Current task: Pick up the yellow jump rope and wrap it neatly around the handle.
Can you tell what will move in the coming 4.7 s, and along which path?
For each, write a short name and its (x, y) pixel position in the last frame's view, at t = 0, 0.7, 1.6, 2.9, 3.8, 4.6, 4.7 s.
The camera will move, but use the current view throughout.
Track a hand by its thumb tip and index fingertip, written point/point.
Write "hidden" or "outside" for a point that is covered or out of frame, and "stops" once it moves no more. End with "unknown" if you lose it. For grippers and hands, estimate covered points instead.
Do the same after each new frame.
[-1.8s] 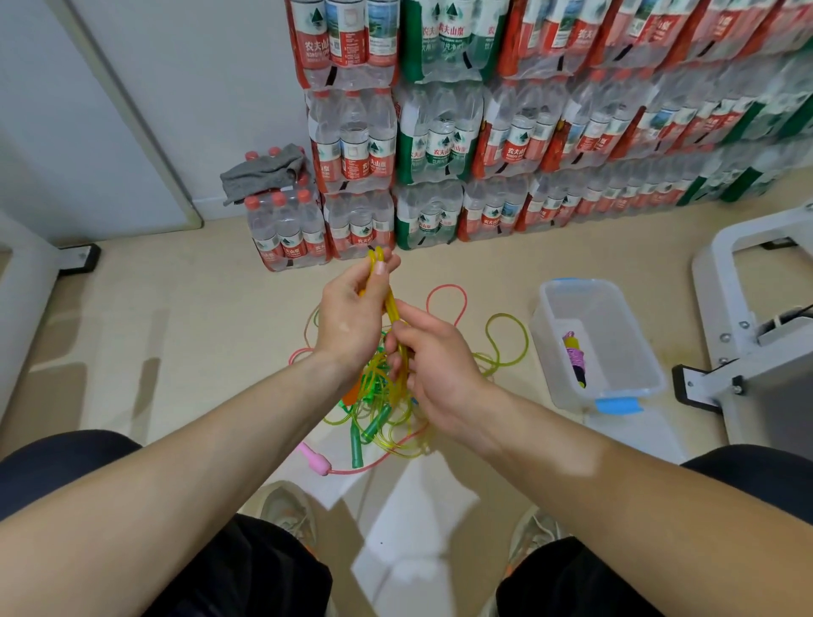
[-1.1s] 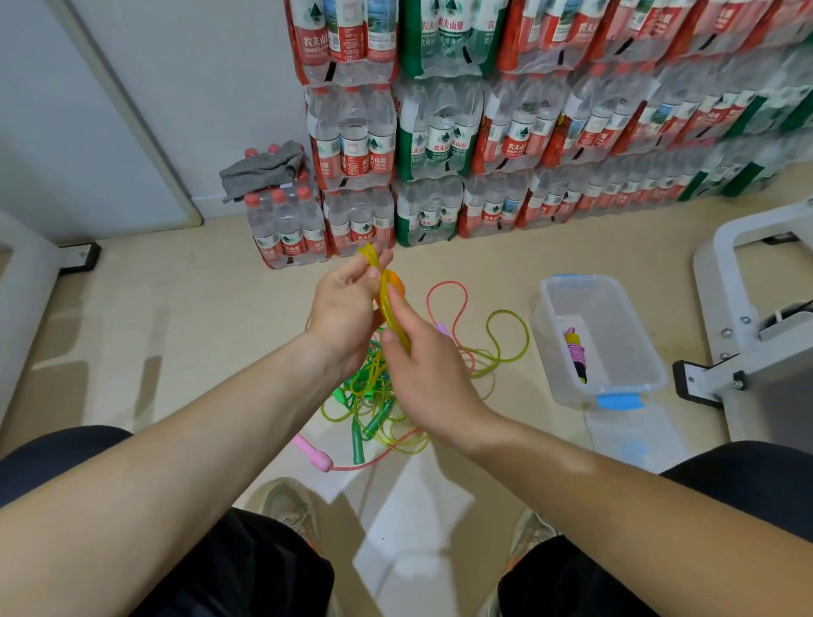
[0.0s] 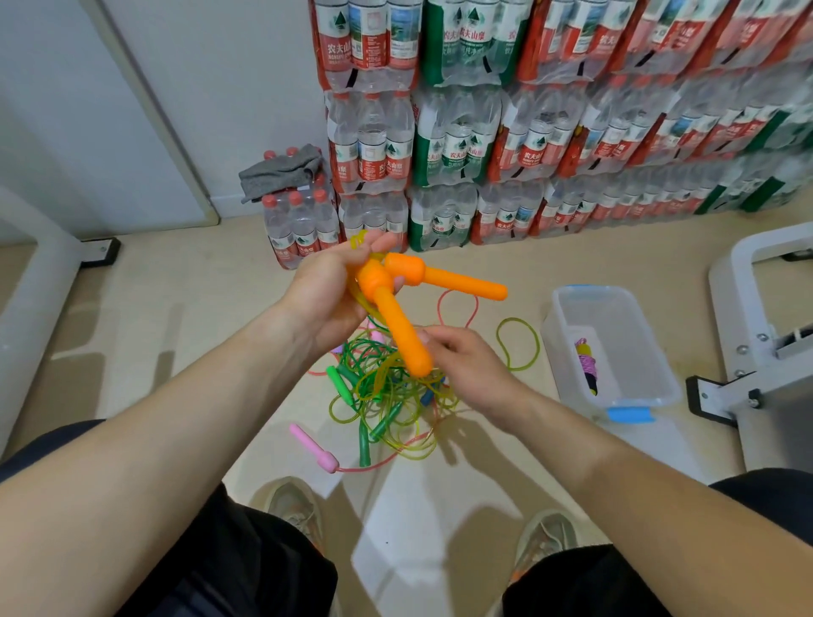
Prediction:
yellow jump rope with orange handles: (400, 295) (403, 345) (406, 301) (415, 289) (402, 345) (399, 281) (395, 279)
left hand: (371, 251)/(386, 236) (420, 315)/(430, 277) (410, 280)/(402, 231) (415, 271)/(403, 238) (412, 343)/(428, 281) (413, 262)/(351, 240) (404, 258)/(344, 238)
right hand: (417, 340)/(404, 361) (427, 344)/(439, 353) (436, 317)/(439, 330) (418, 334)/(435, 360) (457, 327)/(480, 353) (404, 345)/(401, 293) (401, 340)/(390, 303)

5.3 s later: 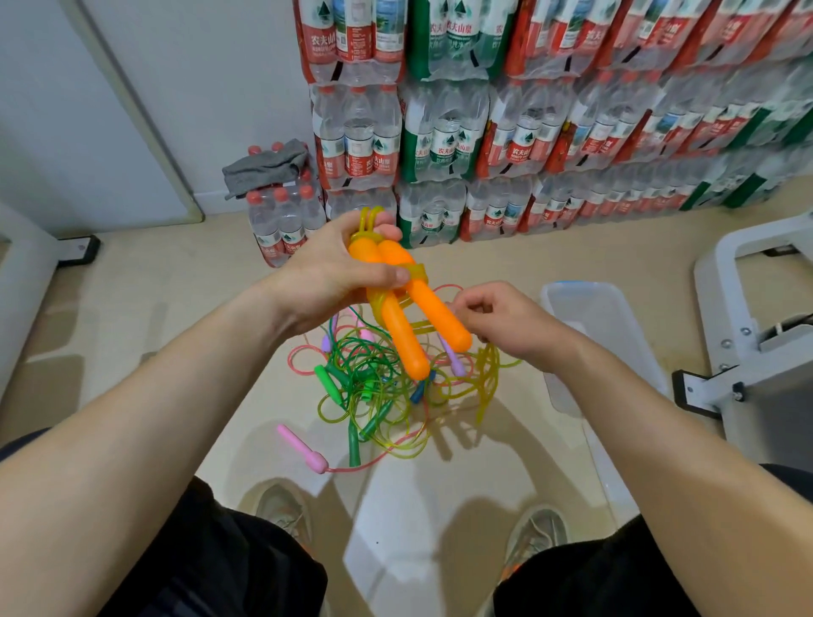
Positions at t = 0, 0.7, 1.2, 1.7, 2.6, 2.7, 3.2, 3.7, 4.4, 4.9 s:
yellow jump rope with orange handles: (399, 293) (391, 269) (394, 289) (399, 280) (391, 318) (390, 279) (405, 284) (400, 304) (386, 283) (378, 271)
left hand: (404, 283)/(402, 226) (410, 278)/(378, 204) (407, 259)/(342, 227) (397, 250)/(374, 225) (410, 304)/(410, 243) (396, 268)/(386, 211) (396, 248)/(353, 229) (405, 274)/(396, 242) (397, 275)/(384, 222) (375, 237)/(321, 209)
right hand: (449, 315)/(452, 334) (421, 294)/(398, 301) (383, 373)/(405, 343) (404, 326)/(419, 353) (443, 305)/(440, 328) (421, 315)/(402, 309) (393, 342)/(383, 367) (429, 348)/(444, 356) (429, 312)/(404, 312) (412, 334)/(379, 313)

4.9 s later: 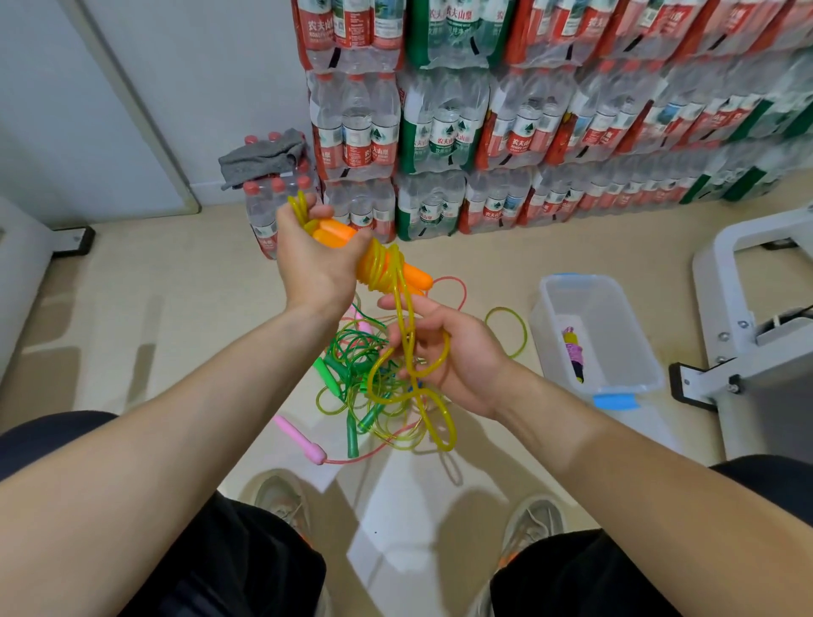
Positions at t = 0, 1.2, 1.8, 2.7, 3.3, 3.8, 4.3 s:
yellow jump rope with orange handles: (376, 261) (383, 277) (360, 261) (380, 278) (376, 276) (374, 284) (393, 291)
left hand: (373, 226)/(318, 198) (385, 239)/(378, 210) (358, 227)/(357, 212) (388, 246)/(364, 195) (369, 237)/(334, 205) (377, 249)/(360, 233) (396, 258)/(395, 249)
right hand: (411, 324)/(377, 304) (453, 341)/(467, 343) (433, 351)/(459, 358) (409, 299)/(412, 329) (414, 306)/(420, 354) (409, 299)/(416, 334) (425, 310)/(423, 329)

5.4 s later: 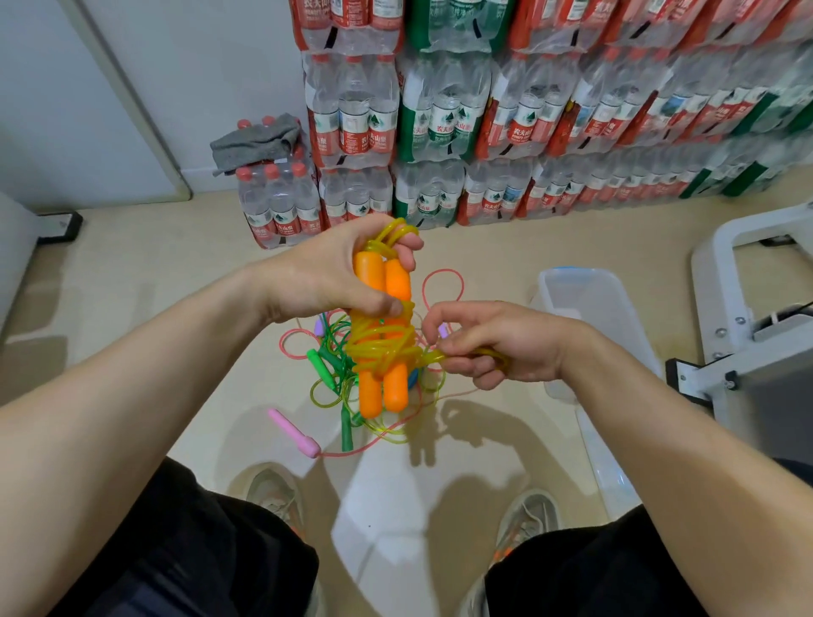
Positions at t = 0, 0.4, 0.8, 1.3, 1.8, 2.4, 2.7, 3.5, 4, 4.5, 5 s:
yellow jump rope with orange handles: (382, 333) (374, 308) (386, 321) (431, 327) (435, 288) (391, 265) (398, 279) (427, 304) (425, 313) (429, 291) (410, 271)
left hand: (398, 312)/(419, 249) (389, 286)/(398, 208) (403, 301)/(412, 225) (400, 235)/(421, 249) (445, 277)/(396, 225) (406, 244)/(340, 183) (414, 261)/(360, 192) (451, 330)/(406, 229) (446, 341)/(411, 243) (453, 301)/(408, 220) (418, 263)/(381, 221)
right hand: (441, 349)/(433, 347) (461, 312)/(416, 308) (427, 301)/(425, 316) (453, 272)/(454, 300) (509, 251)/(509, 271) (426, 292)/(439, 270) (437, 275)/(431, 276) (483, 251)/(472, 264) (467, 252)/(457, 270) (496, 236)/(507, 256) (454, 306)/(453, 259)

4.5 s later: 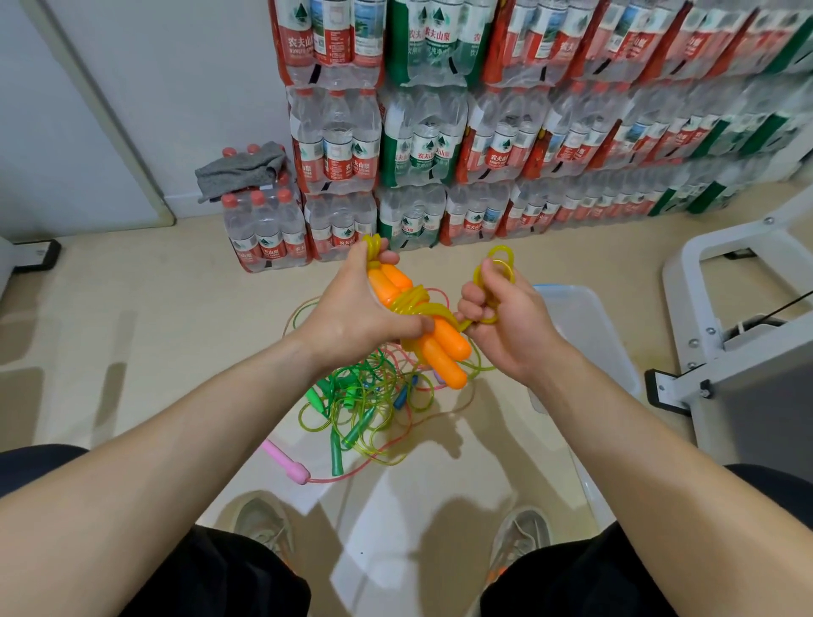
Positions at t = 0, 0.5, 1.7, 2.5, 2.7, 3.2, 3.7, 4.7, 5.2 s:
yellow jump rope with orange handles: (415, 315) (397, 297) (384, 292) (373, 268) (376, 264) (399, 282) (423, 307) (463, 334) (432, 325)
left hand: (439, 326)/(394, 248) (405, 290)/(368, 249) (408, 285)/(325, 234) (397, 259)/(318, 237) (404, 258)/(316, 234) (426, 286)/(349, 225) (446, 323)/(403, 246) (480, 362)/(454, 244) (399, 230)/(429, 234)
right hand: (478, 262)/(488, 280) (440, 329)/(438, 285) (435, 318)/(460, 297) (433, 287)/(449, 285) (416, 287)/(432, 286) (426, 291)/(431, 284) (459, 286)/(461, 249) (480, 226)/(475, 217) (462, 197)/(449, 221)

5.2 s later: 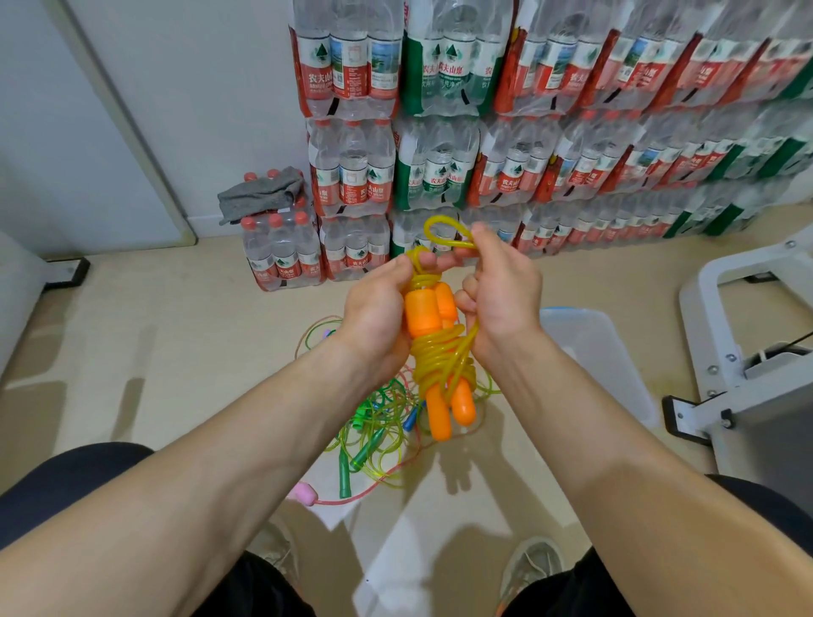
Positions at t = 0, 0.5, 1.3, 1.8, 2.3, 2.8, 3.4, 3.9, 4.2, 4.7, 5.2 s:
yellow jump rope with orange handles: (441, 352) (444, 347) (444, 355) (448, 364) (448, 364) (437, 358) (436, 354) (423, 371) (428, 393) (426, 400) (423, 405)
left hand: (409, 259)/(438, 264) (417, 252)/(449, 258) (428, 267)/(454, 273) (433, 277)/(459, 284) (434, 278)/(453, 284) (435, 280)/(430, 259) (418, 273)/(408, 263) (373, 284)/(367, 273) (363, 273)/(362, 266) (363, 268)/(362, 261) (371, 265)/(370, 257)
right hand: (471, 228)/(458, 251) (477, 243)/(481, 269) (461, 260)/(433, 243) (469, 225)/(426, 251) (443, 255)/(433, 258) (444, 262)/(434, 261) (436, 274)/(426, 282) (415, 284)/(391, 321) (400, 312)/(384, 355) (402, 330)/(395, 372) (399, 329)/(391, 375)

